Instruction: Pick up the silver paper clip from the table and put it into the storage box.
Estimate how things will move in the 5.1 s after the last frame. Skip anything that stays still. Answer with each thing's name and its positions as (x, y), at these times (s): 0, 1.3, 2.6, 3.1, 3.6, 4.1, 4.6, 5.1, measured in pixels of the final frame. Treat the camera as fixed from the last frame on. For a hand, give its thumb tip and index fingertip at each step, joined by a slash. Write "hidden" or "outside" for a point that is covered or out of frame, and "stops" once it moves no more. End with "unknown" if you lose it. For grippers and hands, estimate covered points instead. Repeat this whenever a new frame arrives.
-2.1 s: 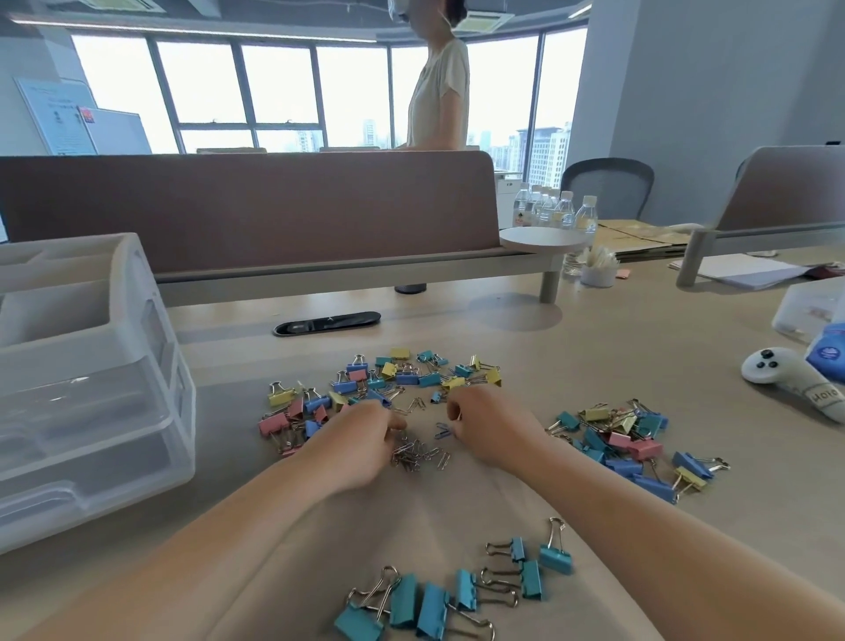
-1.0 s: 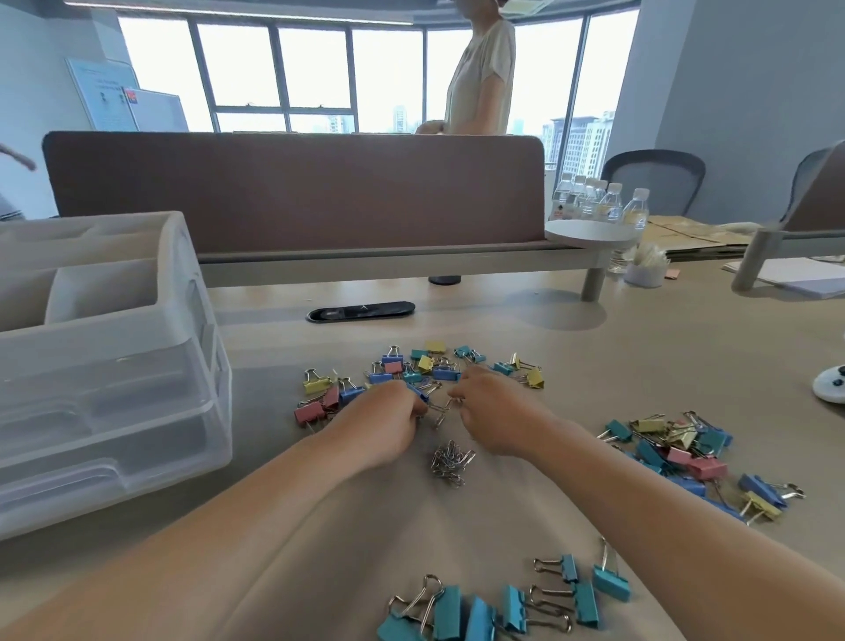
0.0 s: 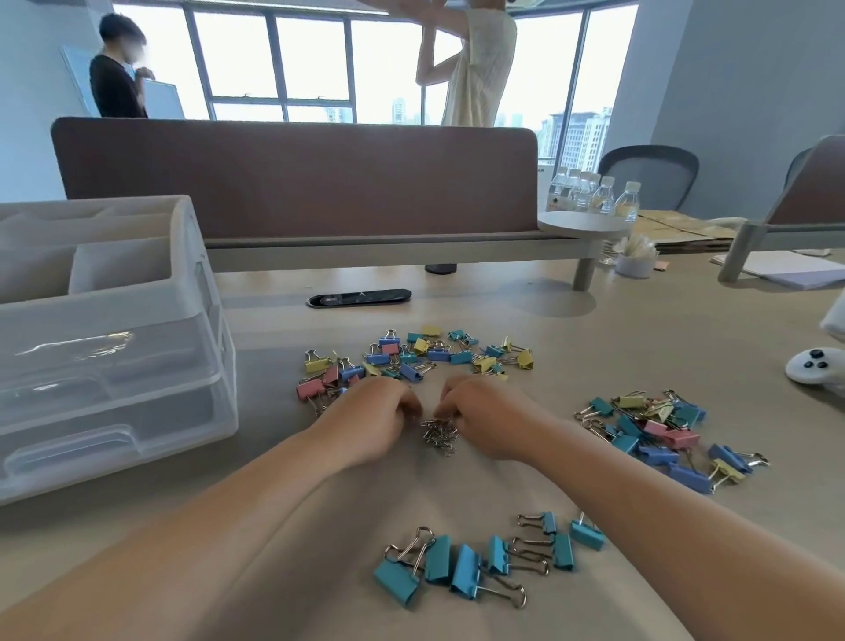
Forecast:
left hand: (391, 404)/(423, 411) (396, 412)/(420, 404) (429, 449)/(423, 423) (424, 429)/(427, 431) (427, 433)/(428, 435) (421, 435)/(430, 433) stops
right hand: (458, 407)/(429, 408) (464, 416)/(445, 417) (439, 466)/(472, 447) (432, 443)/(442, 439) (441, 434)/(441, 434) (438, 426)/(434, 426) stops

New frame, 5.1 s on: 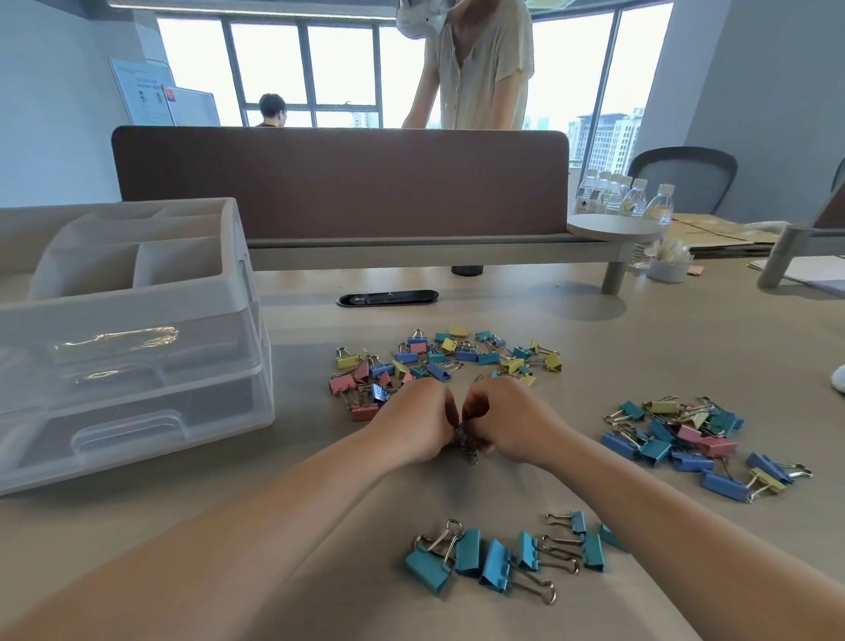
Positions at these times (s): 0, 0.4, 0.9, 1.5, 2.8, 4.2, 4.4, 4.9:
first bunch of silver paper clips: (461, 432) (462, 418) (434, 379) (190, 259) (63, 281) hidden hidden hidden
left hand: (451, 427)/(458, 425) (449, 416)/(459, 416) (419, 382)/(424, 393) (179, 262)/(183, 268) (53, 222)/(71, 235) (451, 432)/(462, 432) (449, 430)/(458, 427) (445, 432)/(453, 437)
right hand: (469, 423)/(464, 423) (470, 411)/(469, 412) (450, 377)/(451, 376) (207, 261)/(218, 255) (141, 237)/(118, 245) (480, 440)/(484, 435) (485, 438)/(476, 434) (471, 442)/(481, 437)

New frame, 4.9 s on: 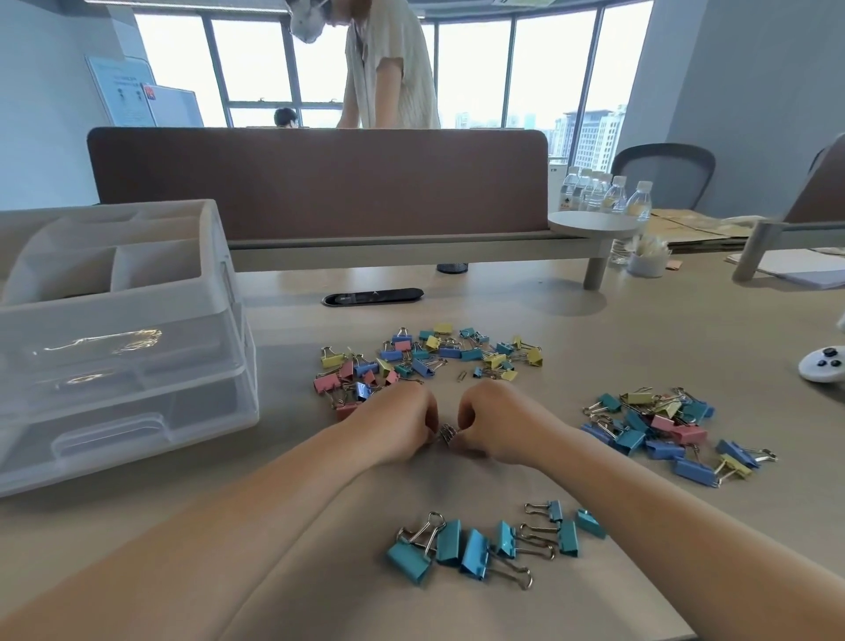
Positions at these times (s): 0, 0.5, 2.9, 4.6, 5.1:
second bunch of silver paper clips: (446, 434) (446, 434) (448, 437) (435, 422) (423, 412)
left hand: (427, 427)/(435, 432) (430, 423)/(435, 414) (422, 429)/(425, 440) (424, 417)/(423, 428) (417, 407)/(412, 415)

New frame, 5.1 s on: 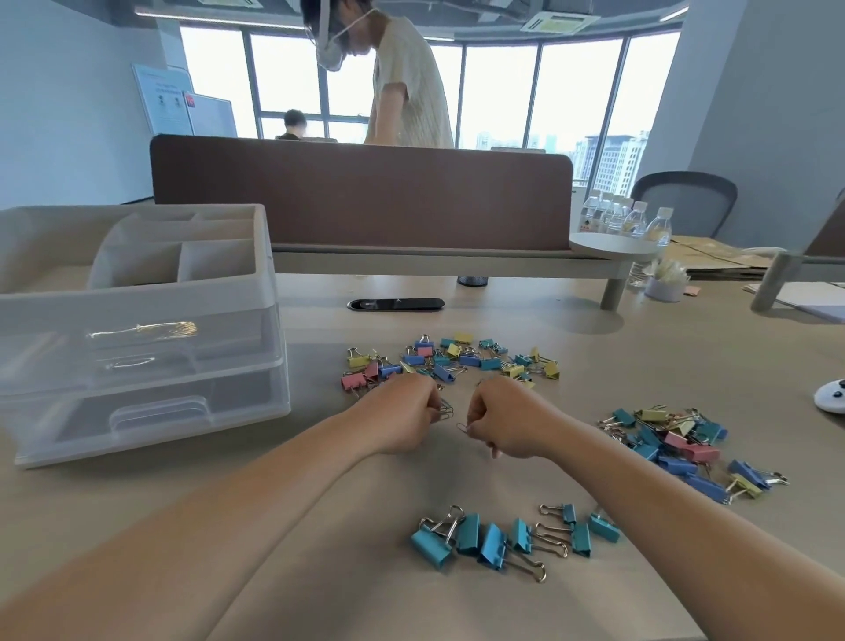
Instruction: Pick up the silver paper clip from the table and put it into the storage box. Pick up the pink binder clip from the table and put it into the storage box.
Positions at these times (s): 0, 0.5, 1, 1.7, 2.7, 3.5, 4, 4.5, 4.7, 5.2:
second bunch of silver paper clips: (446, 412) (343, 318) (143, 230) (141, 281) hidden hidden hidden hidden hidden hidden
blue paper clips: hidden (500, 406) (500, 406) (500, 406) (500, 406) (499, 409) (500, 414) (500, 419) (498, 419) (505, 424)
left hand: (441, 407)/(436, 414) (331, 308)/(323, 322) (116, 212)/(126, 232) (109, 238)/(129, 249) (416, 358)/(419, 372) (435, 394)/(448, 398) (446, 396)/(449, 399) (472, 405)/(483, 410) (491, 407)/(502, 410) (481, 355)/(486, 351)
right hand: (466, 429)/(474, 437) (360, 329)/(365, 340) (167, 240)/(178, 243) (155, 247)/(153, 252) (463, 356)/(463, 360) (502, 408)/(503, 408) (511, 412)/(505, 406) (508, 409)/(504, 410) (515, 409)/(504, 413) (531, 366)/(519, 364)

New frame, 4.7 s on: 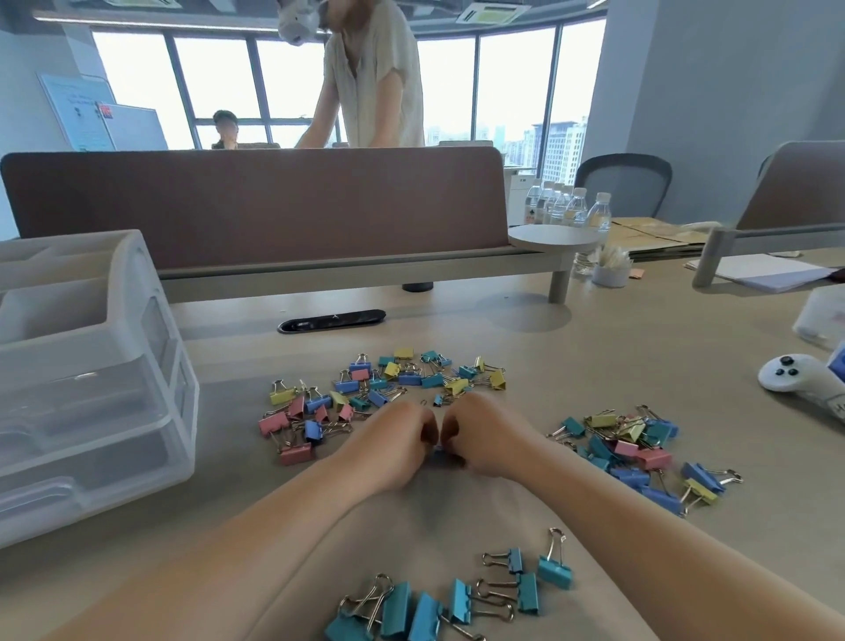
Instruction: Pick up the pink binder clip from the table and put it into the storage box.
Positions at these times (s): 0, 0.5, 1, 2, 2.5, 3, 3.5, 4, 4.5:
teal binder clip: (432, 381) (432, 381) (442, 379) (500, 425) (533, 449) stops
small teal binder clip: (438, 399) (438, 399) (438, 399) (438, 399) (438, 399) hidden hidden hidden (501, 402)
metal paper clip: (422, 405) (422, 405) (422, 405) (422, 405) (422, 405) (433, 400) (444, 396) (455, 392) (471, 395)
left hand: (429, 436)/(442, 438) (416, 377)/(423, 371) (427, 378)/(435, 378) (493, 412)/(497, 427) (512, 426)/(535, 426) (437, 383)/(448, 375) (434, 393)/(444, 392) (452, 389)/(452, 385) (463, 391)/(468, 392)
right hand: (455, 435)/(445, 440) (474, 380)/(461, 379) (455, 380)/(460, 383) (522, 422)/(526, 406) (548, 418)/(526, 420) (502, 400)/(481, 395) (461, 403)/(465, 398) (486, 402)/(491, 402) (498, 388)/(497, 388)

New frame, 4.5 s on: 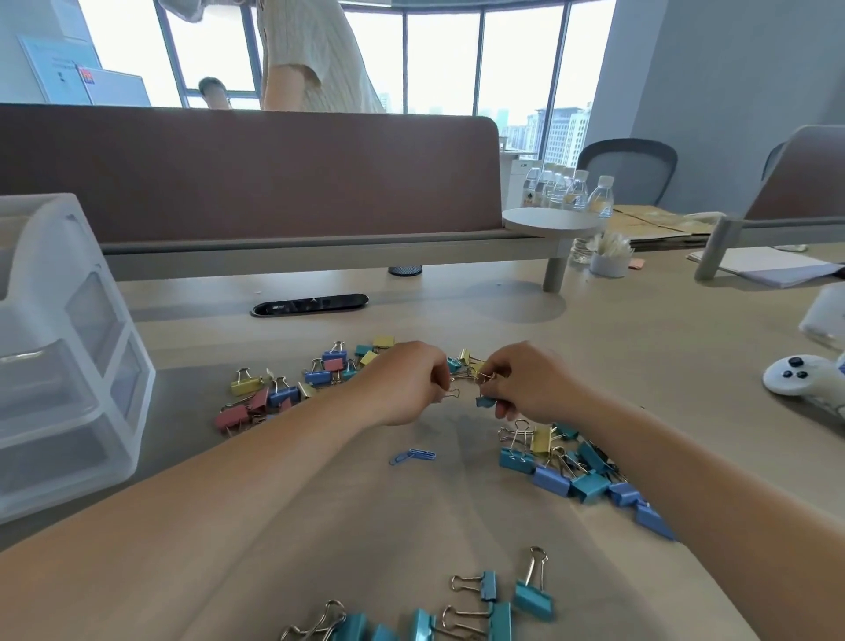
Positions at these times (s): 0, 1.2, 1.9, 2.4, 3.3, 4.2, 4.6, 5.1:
small teal binder clip: (485, 400) (538, 422) (538, 422) (538, 422) hidden hidden hidden hidden
bunch of yellow binder clips: (470, 361) (477, 363) (478, 363) (503, 377) (538, 434) hidden hidden hidden
blue-teal binder clip: (454, 366) (449, 366) (455, 369) (443, 360) (502, 435) (494, 433) (494, 433) hidden
small blue paper clip: hidden hidden hidden (441, 370) (441, 370) (437, 369) (433, 409) (415, 451)
metal paper clip: (452, 393) (398, 401) (398, 401) (398, 401) (398, 401) (398, 401) hidden hidden
left hand: (442, 387)/(447, 388) (441, 354)/(442, 340) (455, 356)/(455, 351) (439, 349)/(446, 354) (490, 412)/(505, 419) (393, 362)/(407, 366) (394, 392)/(402, 396) (402, 450)/(404, 445)
right hand: (481, 385)/(480, 386) (474, 378)/(465, 340) (476, 381)/(472, 357) (499, 367)/(491, 371) (529, 396)/(523, 402) (437, 375)/(435, 371) (440, 405)/(438, 405) (419, 439)/(435, 437)

